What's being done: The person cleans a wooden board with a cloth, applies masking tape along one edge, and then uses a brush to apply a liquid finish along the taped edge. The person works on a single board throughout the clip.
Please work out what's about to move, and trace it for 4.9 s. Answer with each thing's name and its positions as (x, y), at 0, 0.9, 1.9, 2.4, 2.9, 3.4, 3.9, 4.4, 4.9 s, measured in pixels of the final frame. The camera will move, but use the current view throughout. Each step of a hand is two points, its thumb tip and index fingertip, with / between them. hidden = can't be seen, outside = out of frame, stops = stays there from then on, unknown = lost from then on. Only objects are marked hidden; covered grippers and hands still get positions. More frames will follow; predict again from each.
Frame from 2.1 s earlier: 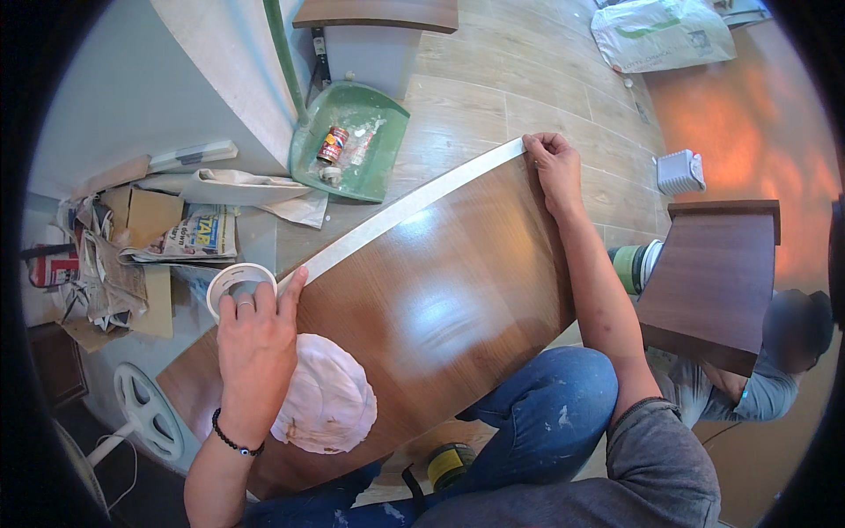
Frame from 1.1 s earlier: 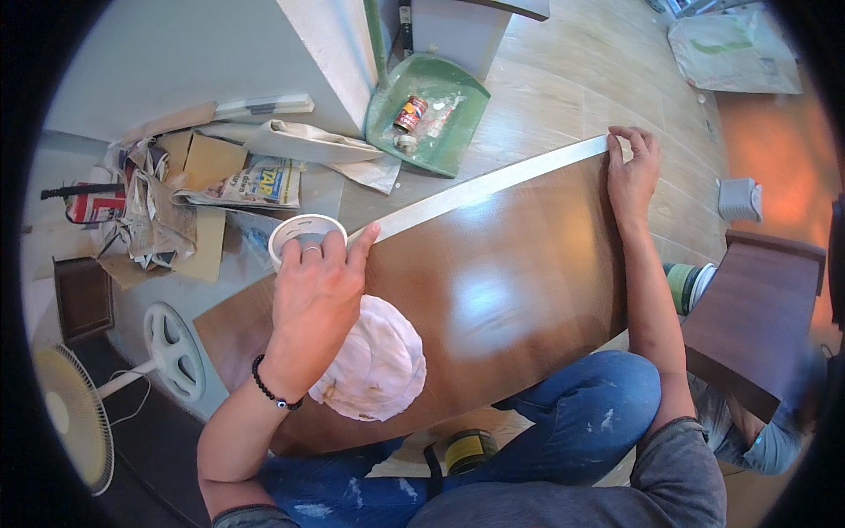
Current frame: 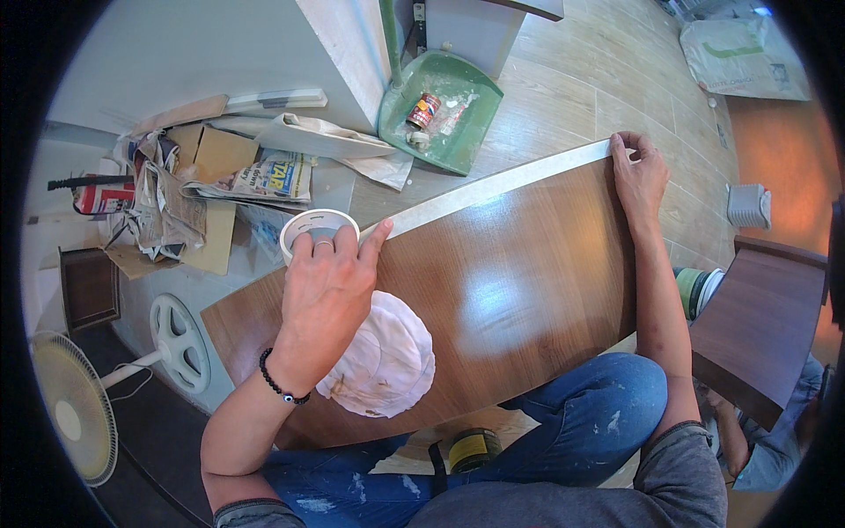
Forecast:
masking tape roll: (319, 235) (319, 234) (327, 219) (212, 287) (188, 327) (195, 326) stops
left hand: (348, 266)/(382, 221) (350, 262)/(381, 220) (380, 252)/(387, 211) (224, 290)/(215, 277) (199, 317)/(196, 310) (202, 315)/(204, 311) stops
right hand: (617, 136)/(619, 138) (610, 135)/(621, 140) (427, 262)/(409, 217) (434, 256)/(410, 212) (440, 253)/(411, 210) (442, 252)/(414, 210) (441, 253)/(413, 211) (437, 256)/(410, 214) (432, 257)/(395, 224)

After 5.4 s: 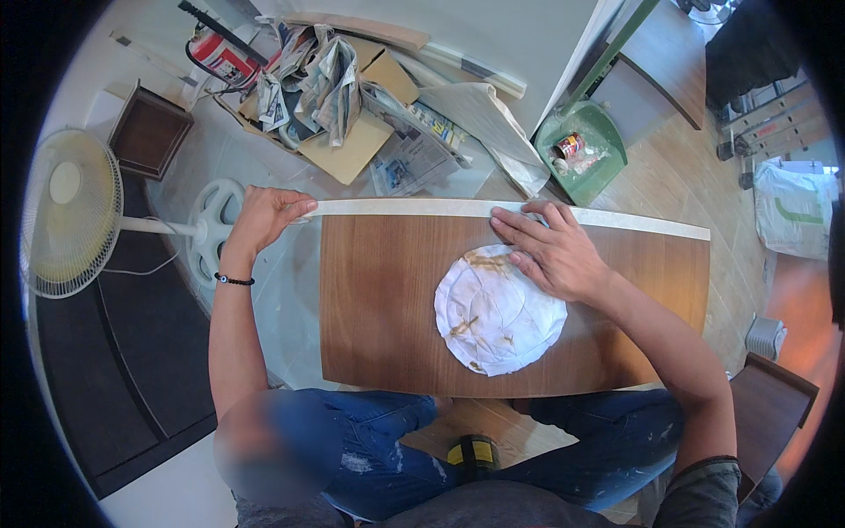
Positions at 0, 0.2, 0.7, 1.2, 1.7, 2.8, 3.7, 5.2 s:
right hand: (514, 256)/(501, 221) (503, 255)/(490, 217) (503, 253)/(487, 215) (511, 243)/(503, 217) (516, 237)/(511, 221) (509, 243)/(508, 224) (510, 242)/(510, 226) (393, 244)/(381, 214)

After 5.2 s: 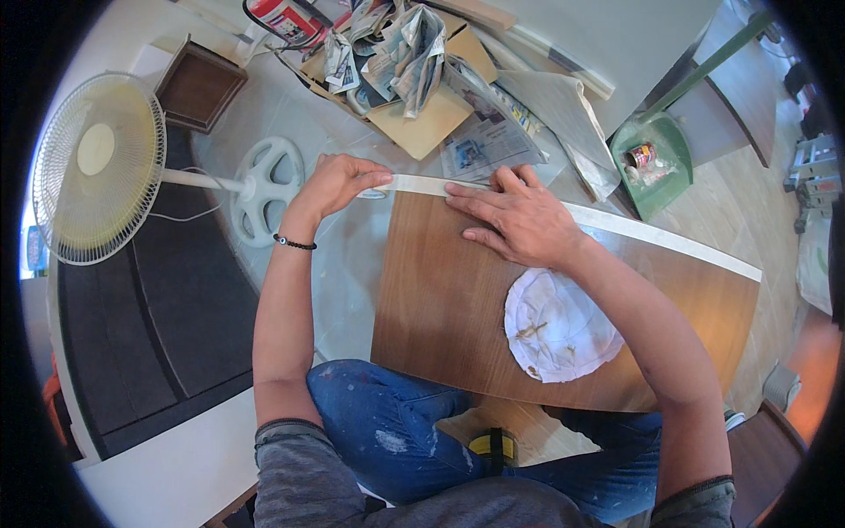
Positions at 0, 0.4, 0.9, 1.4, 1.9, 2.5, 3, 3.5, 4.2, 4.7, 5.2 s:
masking tape roll: (371, 189) (371, 188) (372, 187) (382, 193) (380, 190) (391, 191) (391, 196) (392, 200) (335, 266) (216, 484) outside
left hand: (388, 178)/(383, 174) (385, 179)/(382, 175) (386, 176)/(385, 179) (395, 176)/(398, 181) (403, 179)/(401, 181) (403, 168)/(408, 173) (403, 167)/(407, 172) (403, 176)/(407, 179) (342, 245)/(344, 230) (222, 486)/(205, 451) outside
right hand: (470, 233)/(459, 199) (558, 214)/(562, 189) (583, 207)/(590, 208) (418, 174)/(431, 164) (409, 172)/(424, 167) (414, 170)/(429, 167) (414, 171)/(428, 168) (408, 170)/(424, 169) (395, 175)/(417, 138) (385, 376)/(375, 339) outside

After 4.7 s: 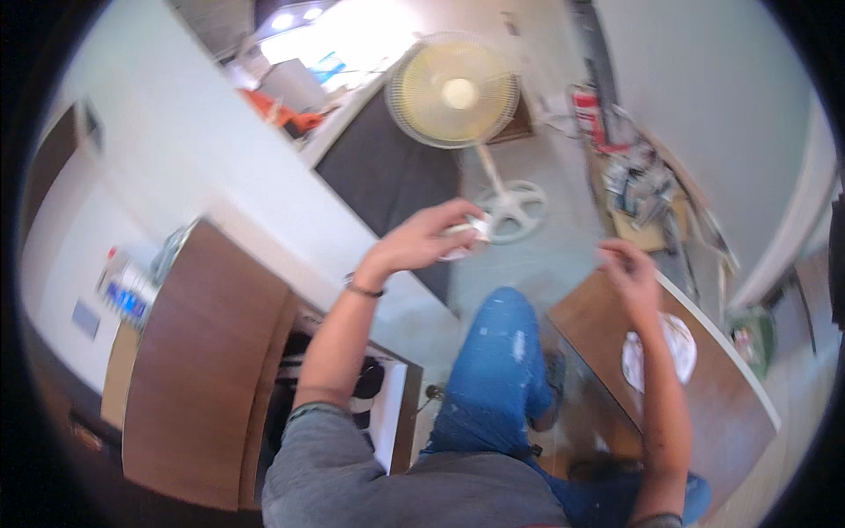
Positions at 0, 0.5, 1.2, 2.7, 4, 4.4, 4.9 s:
masking tape roll: (459, 239) (538, 270) (518, 264) hidden hidden hidden hidden
thin red-handled paintbrush: hidden hidden hidden hidden (653, 263) (627, 312) (621, 314)
small tin can of wood finish: hidden hidden hidden hidden (711, 334) (688, 337) (684, 339)
left hand: (478, 237)/(484, 223) (554, 282)/(561, 252) (542, 297)/(549, 259) (450, 396)/(448, 385) (643, 401)/(677, 380) (654, 349)/(660, 314) (654, 347)/(657, 316)
right hand: (606, 259)/(608, 248) (567, 265)/(558, 265) (556, 269)/(561, 256) (706, 320)/(700, 320) (683, 339)/(719, 315) (669, 341)/(702, 310) (667, 346)/(694, 313)

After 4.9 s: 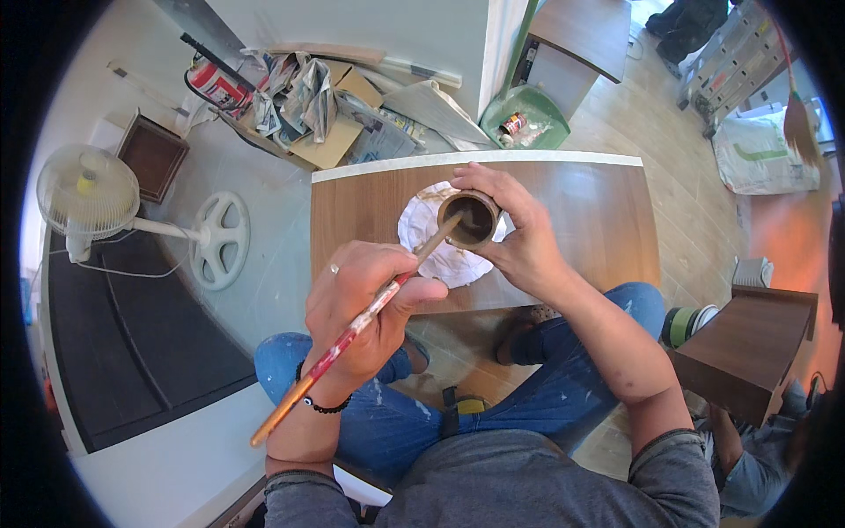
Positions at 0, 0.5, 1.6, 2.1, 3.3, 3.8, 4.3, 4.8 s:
thin red-handled paintbrush: (370, 313) (370, 310) (359, 287) (342, 257) (297, 216) (262, 168) (290, 172) (298, 173)
small tin can of wood finish: (471, 219) (465, 220) (471, 198) (487, 177) (511, 156) (504, 148) (460, 200) (428, 240)
left hand: (449, 294)/(414, 264) (439, 282)/(409, 261) (406, 268)/(386, 253) (362, 256)/(347, 244) (287, 225)/(285, 204) (266, 159)/(273, 160) (282, 166)/(291, 170) (293, 165)/(297, 169)
right hand: (459, 241)/(457, 185) (464, 234)/(454, 186) (476, 211)/(468, 166) (490, 198)/(494, 150) (498, 181)/(516, 134) (482, 173)/(505, 135) (439, 222)/(453, 192) (418, 266)/(428, 224)

